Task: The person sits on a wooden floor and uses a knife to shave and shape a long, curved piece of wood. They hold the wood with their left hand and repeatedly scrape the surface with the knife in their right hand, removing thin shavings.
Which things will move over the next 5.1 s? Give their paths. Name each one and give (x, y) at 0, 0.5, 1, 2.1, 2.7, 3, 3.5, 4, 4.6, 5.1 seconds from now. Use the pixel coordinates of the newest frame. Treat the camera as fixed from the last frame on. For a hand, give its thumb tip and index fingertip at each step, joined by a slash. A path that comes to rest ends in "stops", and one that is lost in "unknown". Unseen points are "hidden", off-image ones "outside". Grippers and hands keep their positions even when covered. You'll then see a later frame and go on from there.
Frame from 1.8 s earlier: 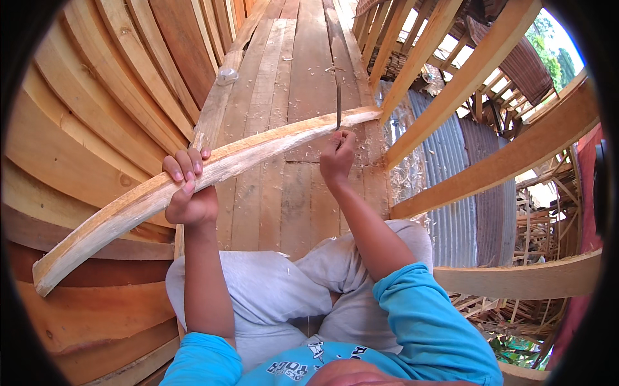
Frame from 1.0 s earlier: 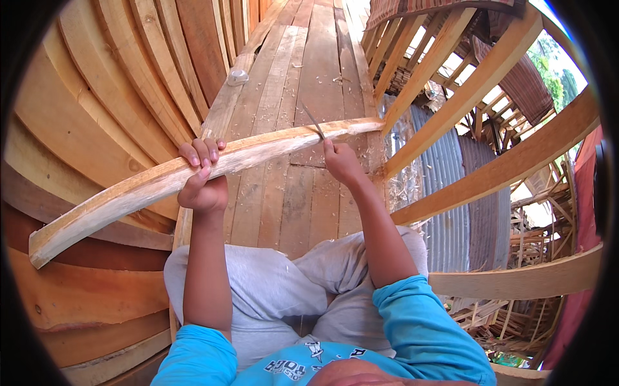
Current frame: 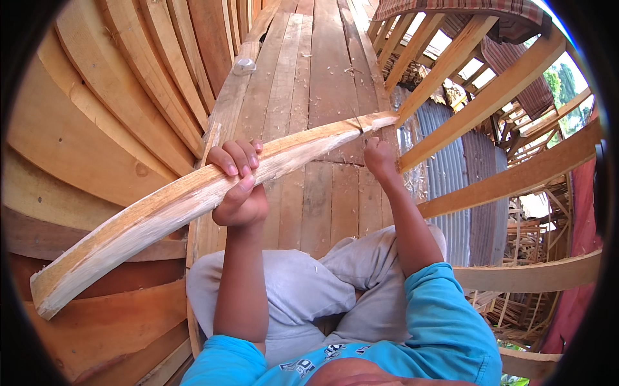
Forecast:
knife with metal blade: (361, 127) (315, 131) (318, 126) (327, 122) (311, 133) (346, 119) (356, 118) (318, 125) (336, 125) (358, 123)
left hand: (247, 184)/(227, 172) (233, 188)/(214, 177) (237, 180)/(217, 172) (236, 182)/(217, 173) (234, 185)/(216, 172) (239, 179)/(220, 167) (239, 183)/(220, 172) stops
right hand: (370, 136)/(367, 152) (341, 137)/(338, 156) (341, 136)/(337, 154) (350, 134)/(345, 147) (339, 139)/(336, 154) (361, 136)/(358, 145) (358, 136)/(358, 147) (341, 134)/(336, 157) (355, 135)/(349, 150) (372, 138)/(367, 149)

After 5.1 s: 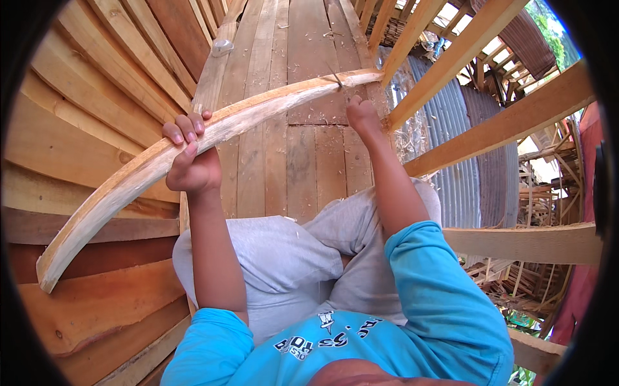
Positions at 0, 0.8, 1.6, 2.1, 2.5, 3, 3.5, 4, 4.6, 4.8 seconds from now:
long curved piece of wood: (218, 127) (226, 123) (219, 127) (214, 130) (218, 130) (225, 126) (225, 125) stops
knife with metal blade: (339, 82) (305, 83) (290, 89) (366, 87) (327, 90) (309, 78) (311, 76) (343, 61) (357, 73) (353, 76)
left hand: (192, 149)/(178, 143) (190, 150)/(176, 143) (200, 144)/(184, 137) (203, 141)/(187, 136) (200, 147)/(183, 141) (192, 153)/(177, 147) stops
right hand: (354, 95)/(353, 108) (324, 93)/(321, 111) (325, 95)/(327, 107) (367, 92)/(366, 109) (339, 96)/(331, 109) (322, 89)/(326, 109) (318, 88)/(331, 109) (349, 72)/(356, 96) (357, 84)/(366, 100) (359, 88)/(363, 93)

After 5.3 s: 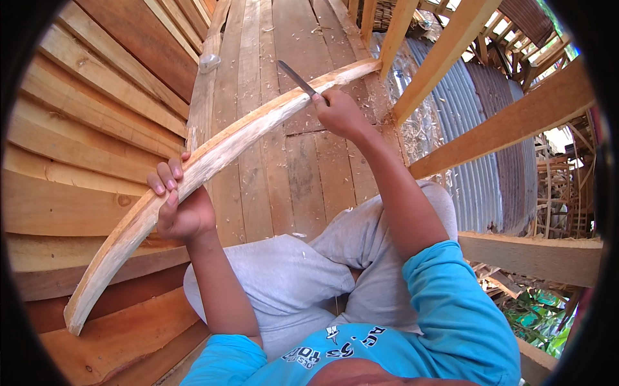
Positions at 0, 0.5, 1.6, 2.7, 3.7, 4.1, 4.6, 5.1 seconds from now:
long curved piece of wood: (207, 159) (207, 160) (203, 165) (206, 163) (204, 163) (210, 157) (215, 154) (240, 134)
knife with metal blade: (303, 84) (299, 82) (256, 120) (281, 101) (305, 94) (341, 82) (308, 90) (328, 84)
right hand: (314, 97)/(322, 112) (313, 91)/(324, 115) (290, 112)/(301, 134) (311, 98)/(315, 121) (328, 98)/(327, 119) (355, 92)/(353, 108) (330, 97)/(329, 118) (347, 92)/(341, 111)

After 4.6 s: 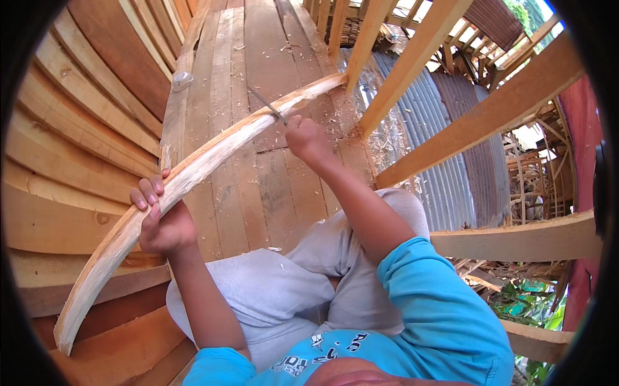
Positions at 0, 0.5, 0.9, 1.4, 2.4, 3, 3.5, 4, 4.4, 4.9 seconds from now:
long curved piece of wood: (188, 175) (210, 154) (209, 155) (184, 176) (178, 183) (181, 181) (178, 183) (182, 179) (179, 183) (179, 184)
knife with metal blade: (273, 109) (292, 102) (247, 119) (282, 103) (261, 114) (300, 99) (299, 100) (264, 113) (235, 135) (235, 131)
right hand: (295, 115)/(294, 135) (310, 109)/(305, 127) (274, 115)/(274, 135) (300, 110)/(299, 128) (279, 118)/(284, 136) (314, 105)/(314, 122) (314, 108)/(313, 124) (285, 113)/(286, 135) (267, 127)/(272, 150) (264, 127)/(268, 148)

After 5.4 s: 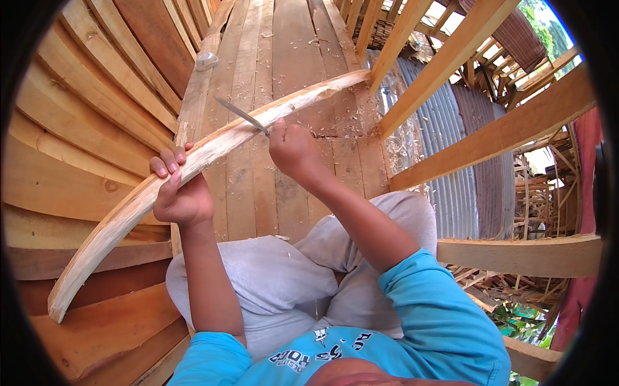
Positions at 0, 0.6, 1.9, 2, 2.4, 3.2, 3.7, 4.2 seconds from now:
knife with metal blade: (251, 120) (320, 88) (313, 87) (313, 82) (321, 98) (330, 93) stops
left hand: (176, 177)/(163, 173) (177, 174)/(166, 173) (168, 177)/(163, 175) (167, 177)/(162, 176) (168, 172)/(163, 167) (124, 173)/(129, 140) (174, 169)/(129, 131) (172, 164)/(136, 144)
right hand: (286, 118)/(288, 141) (331, 100)/(329, 117) (326, 87)/(328, 109) (326, 83)/(330, 108) (320, 85)/(316, 109) (314, 89)/(316, 110) (318, 84)/(320, 106) (320, 86)/(319, 108)

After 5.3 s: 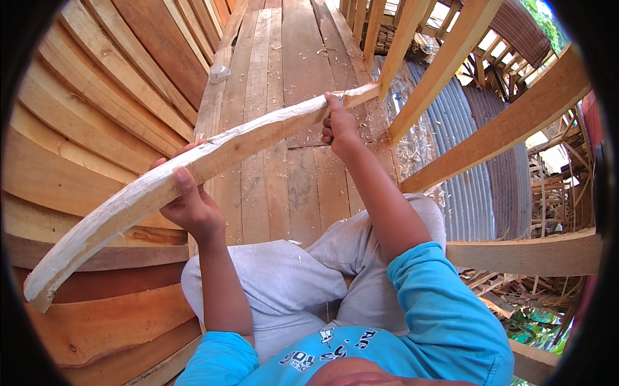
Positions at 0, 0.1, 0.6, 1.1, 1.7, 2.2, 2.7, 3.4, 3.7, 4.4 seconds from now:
long curved piece of wood: (209, 158) (209, 158) (207, 167) (197, 174) (200, 173) (198, 173) (202, 173) (202, 169) (198, 163) (204, 167)
knife with metal blade: (340, 100) (341, 100) (337, 104) (262, 118) (278, 116) (292, 114) (271, 139) (273, 127) (273, 115) (263, 132)
left hand: (180, 169)/(164, 155) (179, 172)/(165, 155) (169, 197)/(158, 172) (149, 187)/(162, 191) (160, 184)/(166, 192) (164, 196)/(163, 191) (164, 192)/(164, 192) (157, 178)/(161, 181) (162, 198)/(154, 164) (157, 175)/(154, 178)
right hand: (328, 94)/(331, 112) (327, 94)/(332, 112) (320, 98)/(328, 116) (287, 124)/(304, 153) (311, 111)/(319, 142) (306, 132)/(311, 147) (287, 155)/(299, 164) (287, 150)/(297, 162) (295, 135)/(307, 153) (292, 142)/(307, 161)

